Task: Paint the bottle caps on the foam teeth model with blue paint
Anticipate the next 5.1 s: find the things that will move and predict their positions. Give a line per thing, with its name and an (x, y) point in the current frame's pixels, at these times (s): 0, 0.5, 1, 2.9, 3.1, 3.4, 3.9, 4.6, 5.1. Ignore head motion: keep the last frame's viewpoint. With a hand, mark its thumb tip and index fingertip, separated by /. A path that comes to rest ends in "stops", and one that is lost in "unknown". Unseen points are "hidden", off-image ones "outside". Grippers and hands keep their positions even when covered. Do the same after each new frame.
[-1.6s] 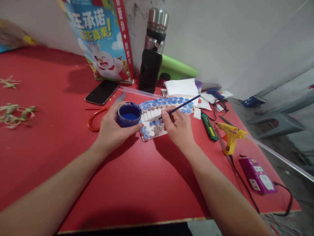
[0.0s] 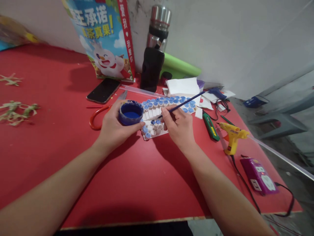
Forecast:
small jar of blue paint: (131, 113) (131, 113) (131, 113) (131, 114) (134, 116) (138, 120) (149, 131) (136, 119) (136, 119)
thin blue paintbrush: (179, 106) (177, 107) (178, 106) (204, 115) (203, 119) (201, 119) (197, 117) (201, 114) (199, 114)
right hand: (161, 109)/(162, 115) (159, 109)/(160, 115) (161, 109)/(162, 117) (199, 112)/(199, 119) (198, 113)/(198, 120) (196, 114)/(196, 122) (194, 111)/(194, 118) (198, 107)/(195, 115) (194, 109)/(191, 116)

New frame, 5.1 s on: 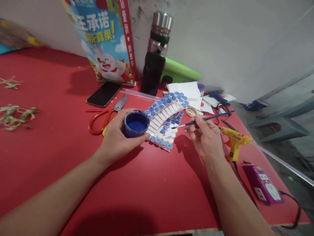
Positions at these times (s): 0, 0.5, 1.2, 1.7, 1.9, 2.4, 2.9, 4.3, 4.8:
small jar of blue paint: (136, 124) (137, 124) (138, 124) (136, 123) (135, 124) (135, 123) (135, 123) (144, 134) (145, 133)
thin blue paintbrush: (201, 120) (193, 117) (193, 116) (198, 118) (200, 123) (187, 126) (192, 125) (196, 124) (195, 123)
left hand: (148, 133)/(140, 115) (149, 132)/(141, 115) (149, 133)/(141, 115) (148, 132)/(140, 114) (147, 132)/(139, 114) (147, 132)/(138, 114) (146, 132)/(138, 114) (151, 142)/(151, 124) (152, 143)/(151, 124)
right hand: (196, 114)/(193, 121) (173, 116)/(174, 126) (171, 118)/(172, 126) (188, 112)/(186, 123) (193, 115)/(193, 125) (184, 117)/(184, 129) (188, 115)/(186, 129) (164, 128)/(165, 133) (163, 128)/(164, 132)

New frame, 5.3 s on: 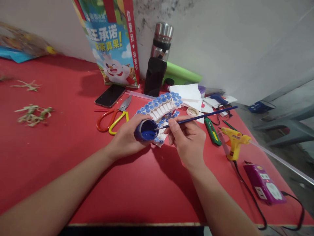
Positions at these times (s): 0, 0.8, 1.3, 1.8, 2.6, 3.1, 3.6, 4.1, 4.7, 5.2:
small jar of blue paint: (147, 130) (136, 119) stops
thin blue paintbrush: (196, 118) (193, 116) (188, 117) (187, 118) (188, 117) (188, 117) (183, 118) (188, 117) (181, 119) (185, 119)
left hand: (153, 139)/(153, 121) (147, 126)/(139, 110) stops
right hand: (169, 120)/(170, 125) (177, 114)/(178, 120) (166, 120)/(166, 125) (164, 121)/(164, 127) (166, 120)/(167, 125) (168, 119)/(168, 125) (165, 120)/(166, 125) (166, 119)/(167, 124) (164, 121)/(164, 126) (166, 119)/(167, 125)

